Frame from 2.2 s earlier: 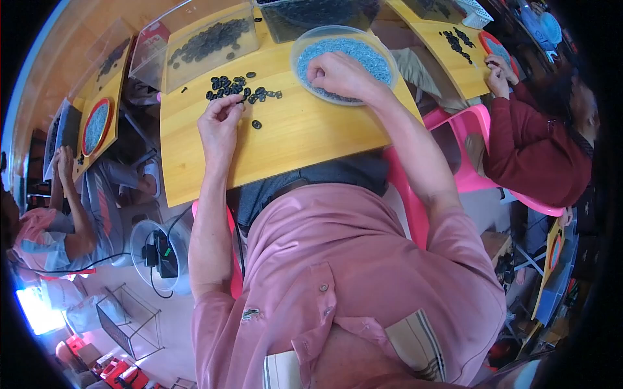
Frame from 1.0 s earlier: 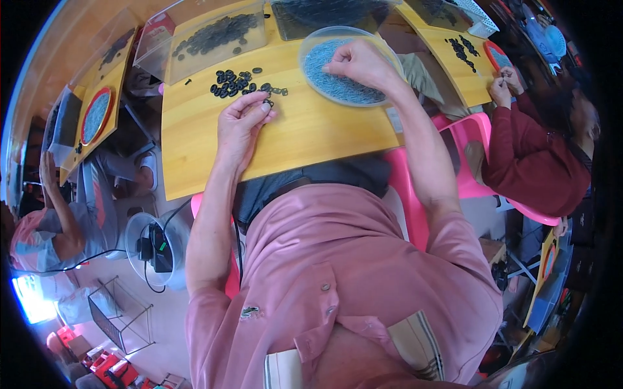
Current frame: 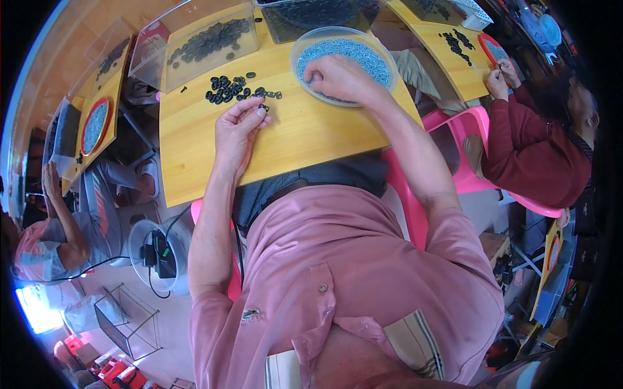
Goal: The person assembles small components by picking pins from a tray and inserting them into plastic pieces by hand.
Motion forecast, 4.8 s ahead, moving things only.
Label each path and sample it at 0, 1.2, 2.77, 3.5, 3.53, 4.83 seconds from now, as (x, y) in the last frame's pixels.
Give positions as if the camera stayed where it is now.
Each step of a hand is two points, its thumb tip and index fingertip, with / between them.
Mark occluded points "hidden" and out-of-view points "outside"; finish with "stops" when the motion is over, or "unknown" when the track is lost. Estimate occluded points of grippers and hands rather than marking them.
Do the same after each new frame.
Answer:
small black plastic insert: hidden (255, 106) (267, 105) (270, 103) (270, 103) (275, 93)
right hand: (319, 81)/(313, 76) (269, 107)/(268, 103) (278, 97)/(273, 95) (273, 99)/(274, 96) (273, 99)/(274, 96) (278, 91)/(276, 90)

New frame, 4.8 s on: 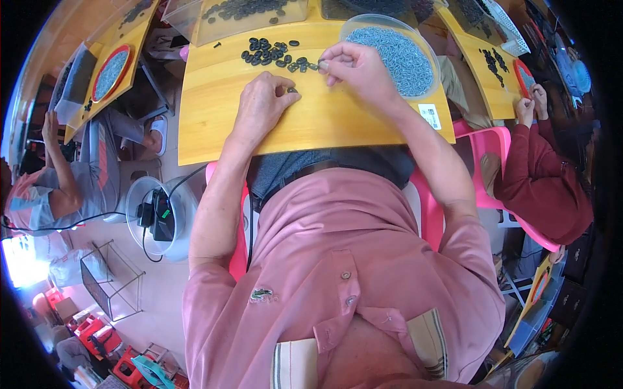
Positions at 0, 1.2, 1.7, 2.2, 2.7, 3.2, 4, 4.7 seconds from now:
black oval plastic shell: (292, 90) (310, 79) (307, 75) (309, 76) (294, 78) (298, 76) (305, 80) (308, 80)
left hand: (296, 97)/(288, 87) (304, 81)/(309, 78) (304, 80)/(309, 79) (305, 81)/(307, 75) (293, 80)/(295, 71) (295, 78)/(296, 66) (302, 83)/(303, 72) (303, 82)/(305, 72)
right hand: (325, 64)/(322, 63) (323, 74)/(321, 69) (320, 73)/(314, 64) (321, 69)/(319, 67) (323, 72)/(322, 70) (323, 73)/(322, 73) stops

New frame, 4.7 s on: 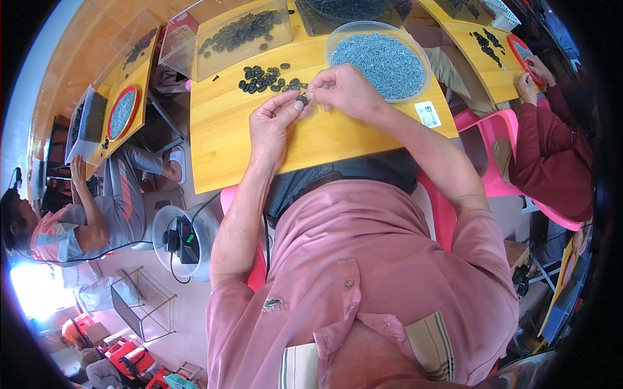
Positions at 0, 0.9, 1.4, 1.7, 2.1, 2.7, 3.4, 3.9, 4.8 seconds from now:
black oval plastic shell: (302, 100) (312, 101) (303, 98) (299, 104) (309, 112) (323, 125) hidden hidden hidden
left hand: (297, 103)/(298, 93) (314, 110)/(307, 89) (309, 108)/(301, 92) (310, 112)/(303, 94) (308, 114)/(305, 100) (316, 121)/(311, 96) (303, 115)/(303, 110) (285, 104)/(283, 99) (288, 107)/(289, 98)
right hand: (314, 94)/(314, 95) (314, 91)/(314, 95) (305, 100)/(309, 105) (303, 106)/(313, 109) (306, 109)/(313, 115) (327, 122)/(333, 121) (310, 82)/(309, 78) (306, 88)/(306, 85) (363, 80)/(356, 70)

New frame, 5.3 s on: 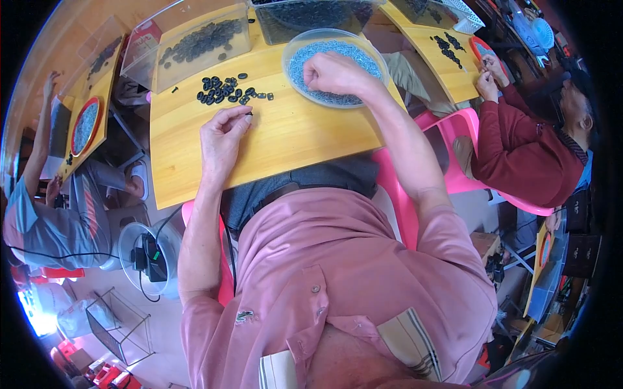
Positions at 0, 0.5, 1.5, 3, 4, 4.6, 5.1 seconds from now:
small black plastic insert: (249, 114) (255, 110) (255, 106) (253, 100) (271, 71) (263, 89) (265, 89)
small metal pin: hidden (275, 91) (257, 104) hidden hidden hidden hidden
left hand: (248, 119)/(249, 110) (249, 113)/(250, 104) (249, 110)/(249, 101) (255, 107)/(255, 103) (234, 102)/(230, 96) (235, 115)/(231, 110) (234, 123)/(228, 117)
right hand: (315, 85)/(314, 81) (280, 87)/(279, 86) (264, 101)/(264, 98) (257, 100)/(257, 99) (275, 71)/(275, 70) (267, 88)/(267, 87) (268, 88)/(268, 87)

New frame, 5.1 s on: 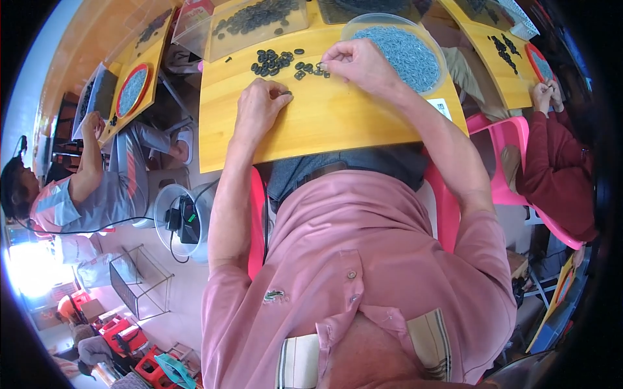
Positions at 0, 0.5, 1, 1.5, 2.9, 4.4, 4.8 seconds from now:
small black plastic insert: (322, 66) (318, 70) (311, 83) (315, 81) (320, 93) stops
black oval plastic shell: (289, 93) (292, 88) (303, 89) (307, 92) (318, 97) stops
left hand: (288, 97)/(282, 90) (291, 92)/(292, 84) (300, 92)/(299, 79) (304, 93)/(305, 85) (313, 101)/(312, 89) stops
right hand: (326, 66)/(325, 65) (322, 70)/(321, 70) (315, 81)/(313, 82) (320, 80)/(318, 81) (328, 90)/(330, 86) (322, 86)/(324, 91) (324, 89)/(327, 93)

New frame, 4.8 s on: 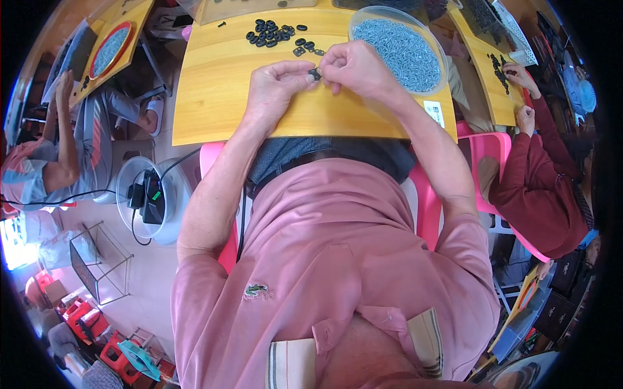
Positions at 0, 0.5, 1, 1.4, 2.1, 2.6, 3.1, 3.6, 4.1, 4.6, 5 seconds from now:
left hand: (311, 77)/(310, 67) (317, 78)/(314, 60) (321, 82)/(318, 66) (319, 81)/(316, 65) (290, 59)/(289, 48) (295, 70)/(299, 64) (294, 68)/(298, 63) (294, 68)/(297, 64) (267, 57)/(269, 50) (245, 42)/(242, 27) (248, 46)/(248, 36)
right hand: (324, 70)/(326, 75) (322, 63)/(325, 71) (322, 74)/(329, 82) (320, 72)/(326, 80) (456, 154)/(470, 99) (490, 355)/(508, 384) unknown

